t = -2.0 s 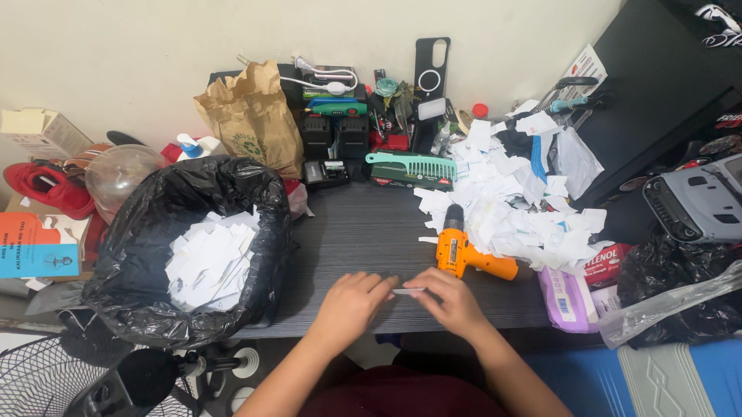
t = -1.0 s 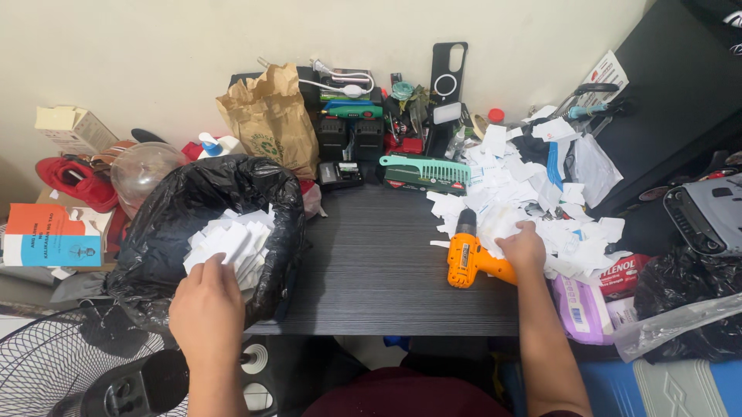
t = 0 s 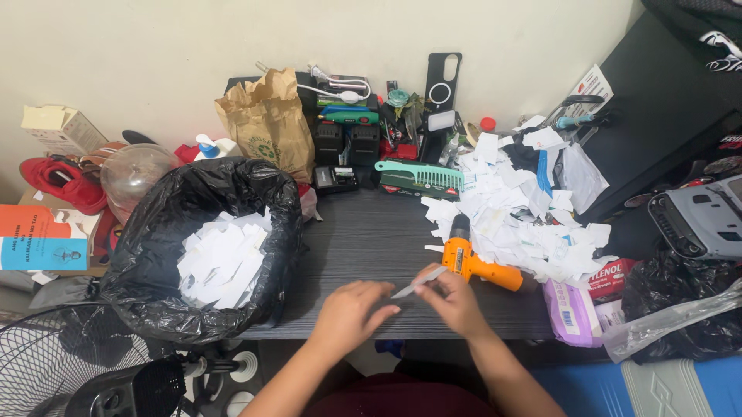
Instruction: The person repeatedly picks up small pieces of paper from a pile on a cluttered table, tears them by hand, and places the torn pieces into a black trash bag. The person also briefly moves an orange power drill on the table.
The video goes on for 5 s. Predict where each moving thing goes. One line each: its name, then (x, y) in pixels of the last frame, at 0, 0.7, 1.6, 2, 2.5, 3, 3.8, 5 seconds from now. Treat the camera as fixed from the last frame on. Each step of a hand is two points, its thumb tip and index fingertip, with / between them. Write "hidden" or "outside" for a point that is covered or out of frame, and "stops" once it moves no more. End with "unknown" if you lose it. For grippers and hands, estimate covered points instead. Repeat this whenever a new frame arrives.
long white paper strip: (419, 283) (302, 241) hidden hidden hidden hidden hidden hidden
white paper scrap: hidden hidden (488, 215) (423, 252) (386, 289) (332, 256) hidden hidden
left hand: (396, 311)/(389, 291) (288, 274)/(286, 266) (292, 272)/(283, 256) (373, 291)/(364, 266) (387, 293)/(381, 285) (320, 270)/(313, 267) (287, 270)/(276, 259) (396, 283)/(382, 252)
right hand: (418, 288)/(414, 285) (480, 231)/(486, 213) (488, 213)/(487, 211) (437, 242)/(430, 239) (394, 278)/(388, 277) (448, 233)/(447, 226) (482, 239)/(488, 220) (447, 239)/(444, 231)

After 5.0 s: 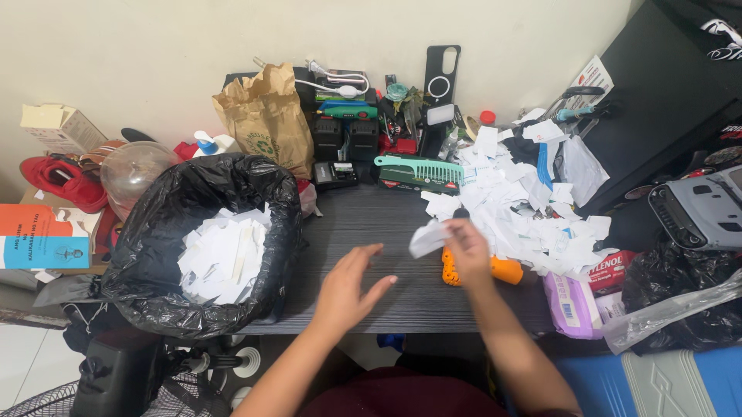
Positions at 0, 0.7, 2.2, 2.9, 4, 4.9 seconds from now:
wide white paper scrap: (428, 239) (311, 248) hidden hidden hidden hidden
small white paper scrap: hidden hidden (460, 215) (370, 274) hidden hidden
left hand: (395, 279)/(380, 249) (302, 262)/(294, 261) (365, 286)/(361, 268) (364, 280)/(361, 275) (329, 281)/(322, 260) (367, 288)/(367, 272)
right hand: (445, 235)/(443, 226) (446, 216)/(447, 207) (470, 218)/(471, 215) (469, 248)/(471, 240) (510, 239)/(509, 237) (499, 239)/(503, 227)

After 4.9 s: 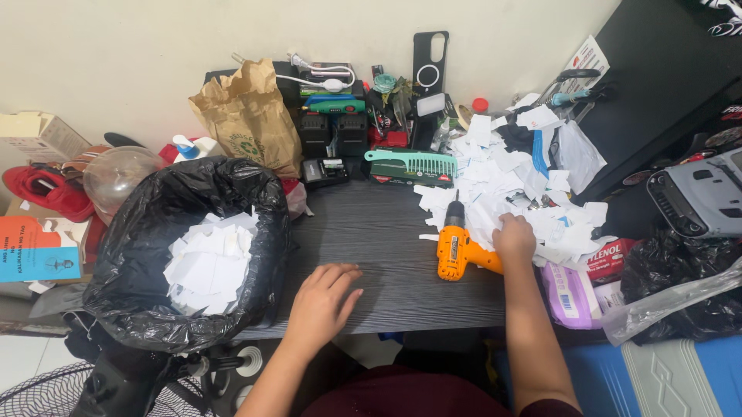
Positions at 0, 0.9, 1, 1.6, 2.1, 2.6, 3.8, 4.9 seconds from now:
white paper scrap: hidden (382, 282) (382, 280) (218, 275) hidden hidden hidden hidden
white paper strip: hidden hidden hidden hidden (499, 237) (400, 290) (225, 258) hidden
left hand: (359, 291)/(359, 276) (383, 290)/(382, 275) (378, 289)/(377, 280) (229, 275)/(224, 265) (299, 281)/(288, 260) (394, 294)/(392, 283) (252, 272)/(236, 260) (394, 279)/(399, 251)
right hand: (498, 231)/(502, 218) (393, 279)/(388, 273) (392, 280)/(387, 271) (495, 247)/(502, 233) (500, 239)/(500, 234) (408, 291)/(404, 282) (486, 242)/(486, 235) (450, 242)/(451, 237)

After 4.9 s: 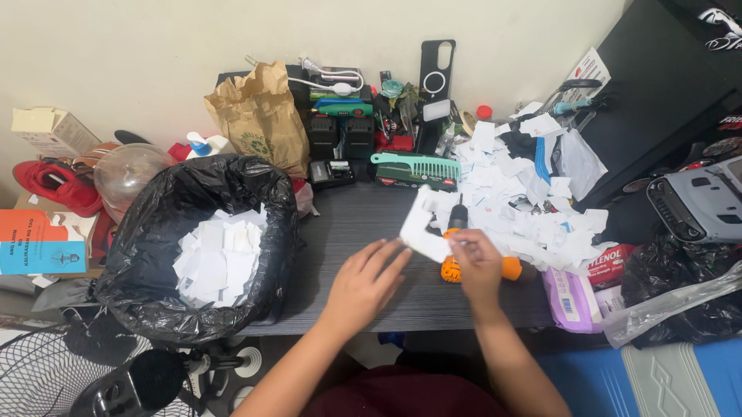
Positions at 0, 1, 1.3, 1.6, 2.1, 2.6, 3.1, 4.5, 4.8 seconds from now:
L-shaped white paper scrap: (417, 232) (216, 248) hidden hidden hidden hidden hidden hidden hidden
white paper strip: hidden hidden hidden (472, 217) (401, 277) (312, 222) (234, 239) hidden hidden
white paper strip: hidden hidden hidden hidden hidden hidden hidden (334, 256) (222, 247)
left hand: (399, 278)/(405, 251) (240, 268)/(222, 246) (285, 269)/(271, 251) (343, 284)/(337, 263) (397, 284)/(393, 275) (286, 250)/(283, 248) (251, 251)/(237, 240) (319, 271)/(318, 262) (227, 258)/(218, 250)
right hand: (453, 245)/(454, 240) (489, 232)/(490, 215) (494, 226)/(489, 216) (485, 221)/(480, 215) (409, 282)/(404, 269) (490, 220)/(496, 204) (488, 214)/(490, 206) (444, 237)/(448, 226) (488, 225)/(497, 208)

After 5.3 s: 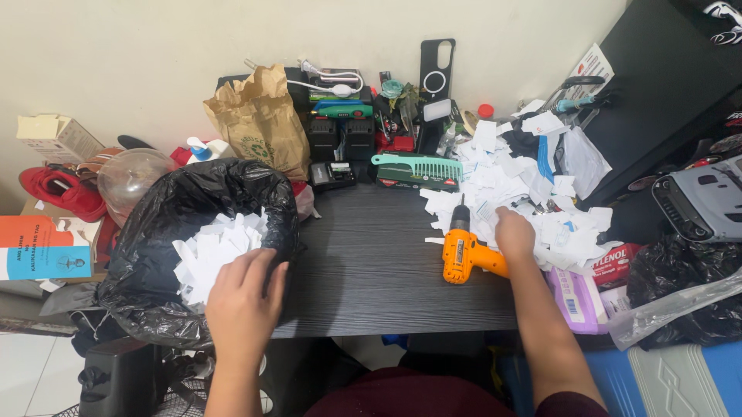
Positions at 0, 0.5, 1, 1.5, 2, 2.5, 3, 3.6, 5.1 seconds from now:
creased white paper scrap: hidden (493, 215) (413, 287) (338, 253) (230, 261) hidden hidden hidden hidden
blue and white paper scrap: hidden hidden hidden hidden hidden (470, 211) (405, 287) (220, 262) hidden
left hand: (283, 264)/(270, 253) (368, 285)/(361, 271) (408, 290)/(398, 285) (326, 267)/(317, 266) (239, 263)/(222, 257) (354, 278)/(346, 263) (395, 291)/(393, 282) (231, 274)/(208, 251) (460, 277)/(439, 242)
right hand: (502, 221)/(498, 211) (489, 217)/(487, 206) (408, 281)/(403, 274) (478, 225)/(481, 212) (492, 225)/(491, 215) (487, 217)/(481, 212) (408, 287)/(409, 279) (494, 262)/(501, 246) (483, 271)/(492, 247)

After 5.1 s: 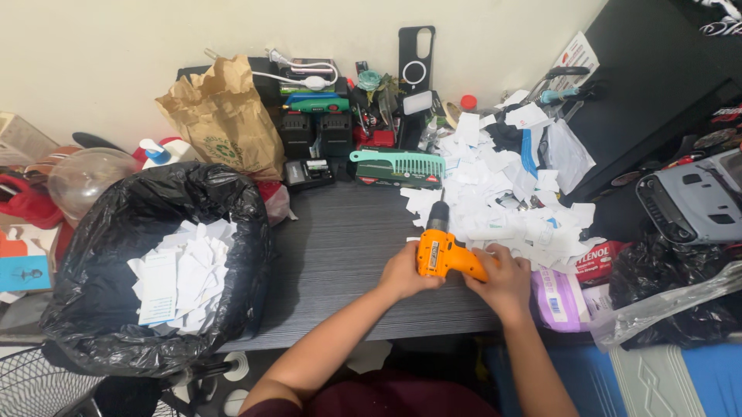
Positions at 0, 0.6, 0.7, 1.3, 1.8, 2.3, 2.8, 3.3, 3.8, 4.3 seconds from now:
orange power drill: (446, 251) (344, 247) (336, 250) (320, 254) (326, 251) (326, 236) (321, 204) stops
left hand: (443, 285)/(421, 246) (347, 276)/(317, 242) (339, 279)/(312, 248) (324, 280)/(299, 254) (313, 267)/(293, 245) (309, 228)/(304, 209) (320, 218)/(308, 201) (353, 271)/(352, 245) (370, 313)/(374, 293) (360, 326)/(364, 308)
right hand: (467, 276)/(476, 252) (370, 264)/(372, 236) (363, 266)/(363, 238) (347, 270)/(345, 241) (350, 282)/(347, 247) (326, 305)/(331, 252) (317, 272)/(324, 223) (402, 253)/(403, 235) (464, 265)/(476, 260) (467, 273)/(465, 265)

